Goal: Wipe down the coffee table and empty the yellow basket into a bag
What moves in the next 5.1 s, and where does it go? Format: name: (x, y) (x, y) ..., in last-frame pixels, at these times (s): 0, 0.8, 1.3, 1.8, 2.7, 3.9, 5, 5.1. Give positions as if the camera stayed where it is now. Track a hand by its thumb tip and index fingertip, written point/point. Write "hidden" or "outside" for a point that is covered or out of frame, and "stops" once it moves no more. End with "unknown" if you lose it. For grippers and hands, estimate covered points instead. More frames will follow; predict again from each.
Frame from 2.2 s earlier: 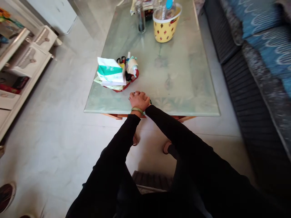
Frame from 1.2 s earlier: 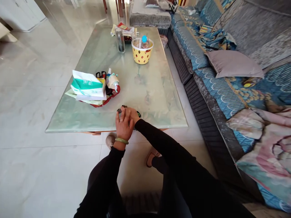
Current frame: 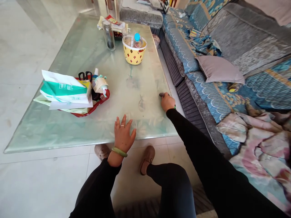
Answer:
dark gray and green cleaning cloth: (164, 96) (167, 120) (164, 88) (130, 92) hidden (128, 129) (108, 117) (108, 122)
left hand: (133, 129)/(131, 120) (125, 127)/(123, 119) (116, 131)/(113, 123) (110, 130)/(105, 123) (102, 133)/(97, 126) (96, 131)/(92, 125) (109, 128)/(106, 123) (104, 130)/(104, 129)
right hand: (163, 97)/(165, 97) (167, 121)/(167, 120) (164, 88)/(166, 88) (129, 93)/(132, 92) (116, 90)/(119, 88) (127, 131)/(130, 129) (106, 120)/(108, 118) (106, 127)/(108, 125)

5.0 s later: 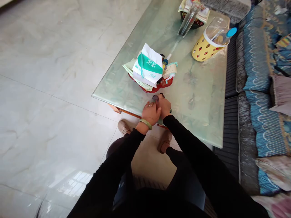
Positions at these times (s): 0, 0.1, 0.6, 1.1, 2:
left hand: (161, 109)/(157, 103) (157, 109)/(155, 107) (173, 113)/(167, 104) (173, 120)/(170, 110) (159, 111)/(155, 103)
right hand: (156, 101)/(157, 100) (155, 107)/(155, 106) unknown

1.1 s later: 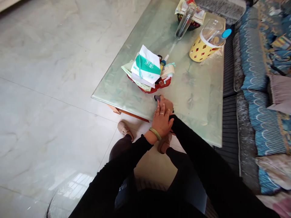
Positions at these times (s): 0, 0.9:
left hand: (172, 120)/(169, 110) (158, 112)/(154, 104)

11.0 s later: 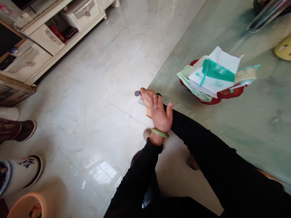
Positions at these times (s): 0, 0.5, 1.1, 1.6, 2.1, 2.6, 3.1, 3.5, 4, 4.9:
dark gray and green cleaning cloth: (140, 94) (195, 116) (177, 92) (175, 95) (175, 95) (174, 83) (196, 109) (207, 88) (217, 97) (223, 109)
red tray with tissue pack, scissors and tape: (215, 79) (215, 79) (215, 79) (218, 76) (265, 89) outside outside stops
left hand: (172, 102)/(163, 94) (193, 112)/(181, 104) (185, 102)/(180, 95) (184, 99)/(174, 88) (183, 100)/(174, 88) (181, 86)/(176, 77) (196, 117)/(198, 106) (210, 94)/(213, 84) (217, 105)/(221, 95) (222, 121)/(225, 111)
right hand: (169, 101)/(159, 95) (191, 118)/(191, 116) (185, 103)/(182, 99) (201, 94)/(201, 94) (239, 107)/(240, 104) (277, 118)/(275, 118) (268, 113)/(266, 114) (255, 119)/(245, 119) (265, 120)/(251, 118) outside/(262, 123)

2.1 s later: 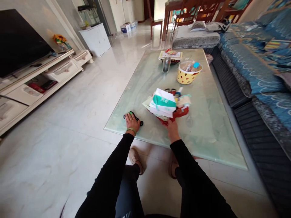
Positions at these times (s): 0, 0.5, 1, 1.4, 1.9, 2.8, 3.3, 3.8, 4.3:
dark gray and green cleaning cloth: (133, 119) (132, 110) (149, 125) (153, 109) (160, 114) (163, 121) (163, 103) (166, 122) (159, 110)
red tray with tissue pack, scissors and tape: (168, 107) (197, 110) (194, 108) stops
left hand: (139, 121)/(131, 114) (136, 112)/(132, 106) (150, 131)/(150, 122) (155, 112)/(156, 106) (161, 119)/(162, 111) (165, 129)/(167, 121) (170, 109)/(170, 103) (166, 129)/(171, 122) (162, 114)/(162, 108)
right hand: (166, 118)/(167, 116) (188, 119)/(189, 119) (181, 118)/(181, 119) (169, 125)/(167, 125) (172, 124)/(169, 124) (177, 124)/(171, 126) (175, 123)/(171, 125) (172, 124)/(166, 126) (172, 122)/(168, 124)

